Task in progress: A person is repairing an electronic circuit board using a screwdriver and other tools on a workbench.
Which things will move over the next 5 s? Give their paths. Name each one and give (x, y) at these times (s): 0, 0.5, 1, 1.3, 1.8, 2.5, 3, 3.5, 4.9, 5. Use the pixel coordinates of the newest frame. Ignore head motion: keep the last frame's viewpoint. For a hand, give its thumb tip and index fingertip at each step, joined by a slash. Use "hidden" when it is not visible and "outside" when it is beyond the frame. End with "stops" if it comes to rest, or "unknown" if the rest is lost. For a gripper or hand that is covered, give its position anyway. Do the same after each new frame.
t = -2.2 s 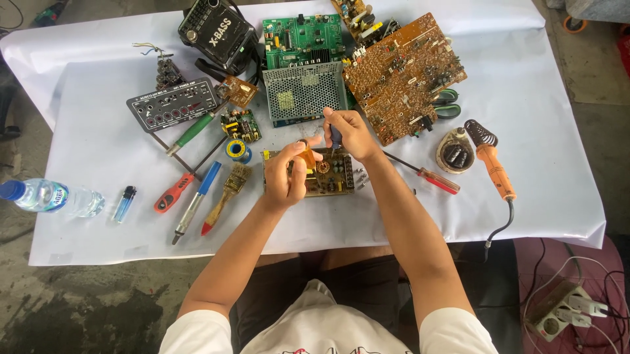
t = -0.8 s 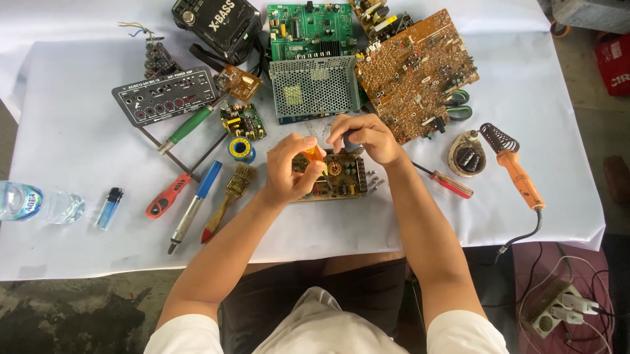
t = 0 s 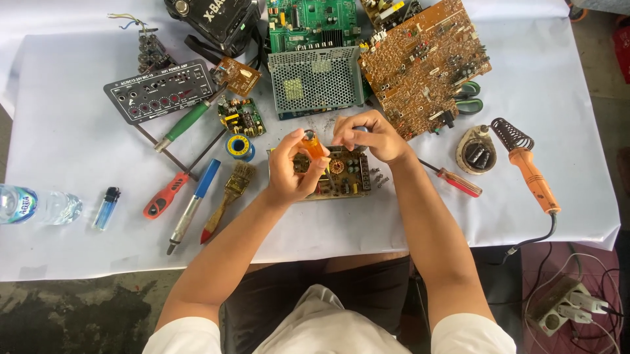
orange-handled screwdriver: (314, 148) (313, 150) (313, 152) (313, 148) (310, 151) (311, 154) (328, 164) (327, 162) (319, 158) (319, 159)
left hand: (324, 160)/(304, 130) (326, 159)/(311, 134) (324, 160)/(308, 136) (318, 155)/(313, 132) (320, 162)/(300, 136) (326, 161)/(303, 135) (342, 176)/(334, 152) (332, 171)/(333, 151) (322, 166)/(316, 141) (324, 166)/(318, 143)
right hand: (344, 135)/(337, 143) (340, 140)/(336, 139) (345, 142)/(338, 140) (344, 141)/(335, 141) (345, 142)/(341, 140) (342, 143)/(341, 146) (344, 140)/(343, 144) (354, 141)/(348, 143) stops

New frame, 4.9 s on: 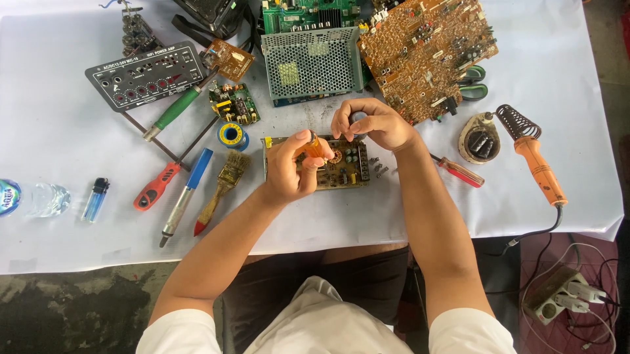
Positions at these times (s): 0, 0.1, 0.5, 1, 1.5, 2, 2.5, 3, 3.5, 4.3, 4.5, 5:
orange-handled screwdriver: (314, 148) (315, 149) (317, 150) (314, 151) (321, 151) (315, 152) (310, 147) (312, 139) (309, 148) (307, 149) (301, 144) (302, 142)
blue-gray-handled screwdriver: (357, 120) (357, 120) (357, 120) (356, 120) (356, 120) (354, 124) (360, 113) (381, 177) stops
left hand: (318, 157)/(311, 131) (320, 157)/(314, 132) (325, 159)/(319, 134) (320, 158)/(313, 133) (329, 164)/(322, 141) (331, 161)/(315, 138) (327, 154)/(310, 129) (321, 153)/(301, 121) (327, 156)/(307, 131) (329, 157)/(305, 137) (320, 151)/(295, 131) (323, 153)/(298, 127)
right hand: (353, 130)/(346, 133) (353, 131)/(346, 133) (354, 131)/(347, 132) (353, 131)/(346, 133) (354, 132)/(345, 133) (343, 135)/(338, 133) (358, 101)/(342, 111) (383, 172)/(369, 172) (374, 174)/(361, 173) (366, 178)/(363, 160) (371, 177)/(367, 162) (365, 175)/(363, 164)

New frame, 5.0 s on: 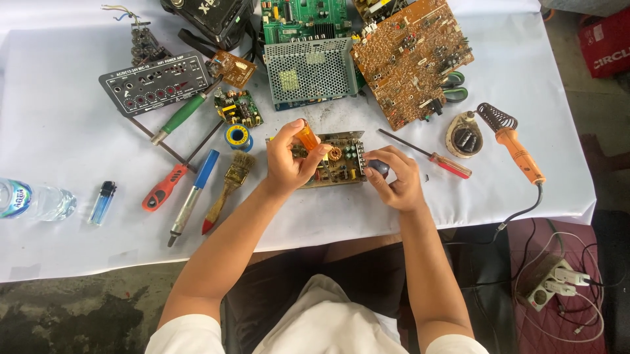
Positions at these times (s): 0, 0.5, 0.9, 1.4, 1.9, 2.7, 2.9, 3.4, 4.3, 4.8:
orange-handled screwdriver: (307, 138) (299, 134) (265, 119) (260, 105) (257, 113) (247, 305) (271, 311) (255, 311) (260, 316) (225, 273)
blue-gray-handled screwdriver: (377, 168) (374, 173) (381, 164) (382, 157) (382, 156) (391, 153) stops
left hand: (326, 147)/(303, 124) (319, 142)/(291, 117) (279, 125)/(248, 98) (274, 105)/(257, 78) (272, 111)/(254, 88) (292, 333)/(270, 331) (278, 317)/outside (273, 300)/outside (277, 281)/(280, 304) (248, 289)/(244, 300)
right hand: (366, 166)/(364, 156) (361, 178)/(365, 161) (389, 161)/(382, 153) (391, 149)/(385, 145) (393, 147)/(385, 143) (403, 148)/(397, 141) (407, 150)/(401, 143) (407, 146)/(401, 141) (407, 148)/(401, 142) (411, 151)/(402, 143)

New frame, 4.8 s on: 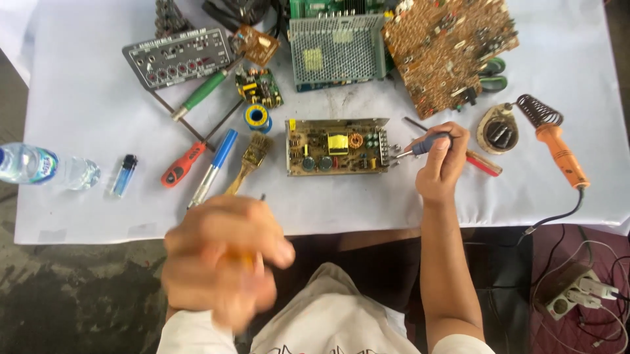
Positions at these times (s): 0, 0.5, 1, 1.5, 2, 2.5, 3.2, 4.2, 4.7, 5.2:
orange-handled screwdriver: (239, 258) (234, 70) (266, 99) (284, 100) (277, 106) (287, 109) (293, 115) (288, 111) (290, 110) (296, 106)
blue-gray-handled screwdriver: (423, 146) (354, 90) (347, 99) (346, 104) (368, 99) (363, 103) (366, 103) (329, 129) stops
left hand: (262, 276)/(257, 287) (231, 66)/(233, 36) (255, 96)/(260, 73) (292, 108)/(283, 76) (282, 116)/(263, 83) (294, 116)/(278, 84) (312, 130)/(275, 98) (307, 127)/(282, 93) (314, 122)/(290, 91) (323, 121)/(300, 90)
right hand: (443, 141)/(433, 132) (347, 88)/(346, 75) (343, 101)/(340, 88) (340, 109)/(340, 93) (372, 92)/(364, 88) (353, 102)/(353, 93) (352, 101)/(354, 99) (316, 147)/(314, 123) (312, 147)/(316, 128) (314, 151)/(318, 128)

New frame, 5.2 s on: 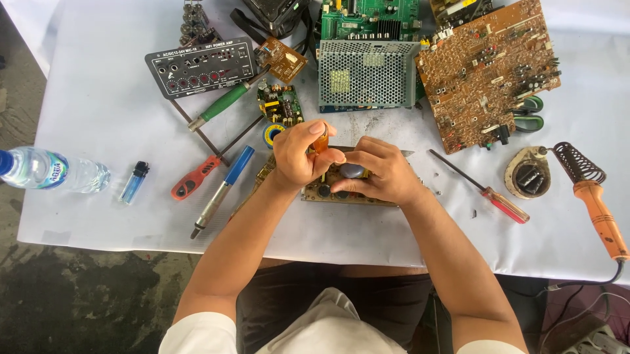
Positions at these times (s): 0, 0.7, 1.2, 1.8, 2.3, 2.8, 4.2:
orange-handled screwdriver: (320, 141) (323, 133) (317, 136) (307, 141) (311, 135) (325, 138) (316, 126)
blue-gray-handled screwdriver: (351, 170) (349, 166) (348, 164) (355, 148) stops
left hand: (347, 158)/(325, 125) (339, 141)/(319, 117) (330, 139)/(316, 120) (324, 143)/(303, 127) (335, 147)/(324, 124) (343, 153)/(347, 137) (331, 123)/(323, 110)
right hand: (333, 187)/(340, 163) (345, 170)/(331, 156) (341, 171)/(332, 154) (349, 156)/(352, 135) stops

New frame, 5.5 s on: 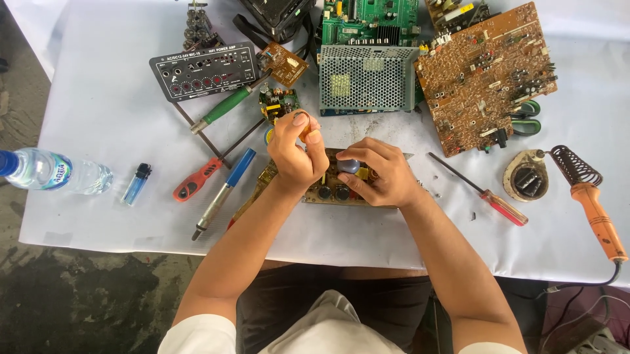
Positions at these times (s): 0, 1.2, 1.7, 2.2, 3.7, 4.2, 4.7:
orange-handled screwdriver: (305, 128) (316, 134) (317, 134) (320, 139) (307, 141) stops
blue-gray-handled screwdriver: (348, 165) (404, 138) (411, 137) (411, 141) stops
left hand: (312, 133)/(307, 119) (328, 135)/(316, 114) (331, 135)/(318, 112) (334, 141)/(322, 120) (324, 135)/(303, 125) (313, 148)/(310, 122) (309, 152)/(308, 121)
right hand: (341, 174)/(337, 158) (393, 135)/(405, 123) (402, 134)/(407, 125) (400, 140)/(405, 133) (384, 141)/(385, 137) (386, 137)/(383, 140) (386, 137)/(388, 141)

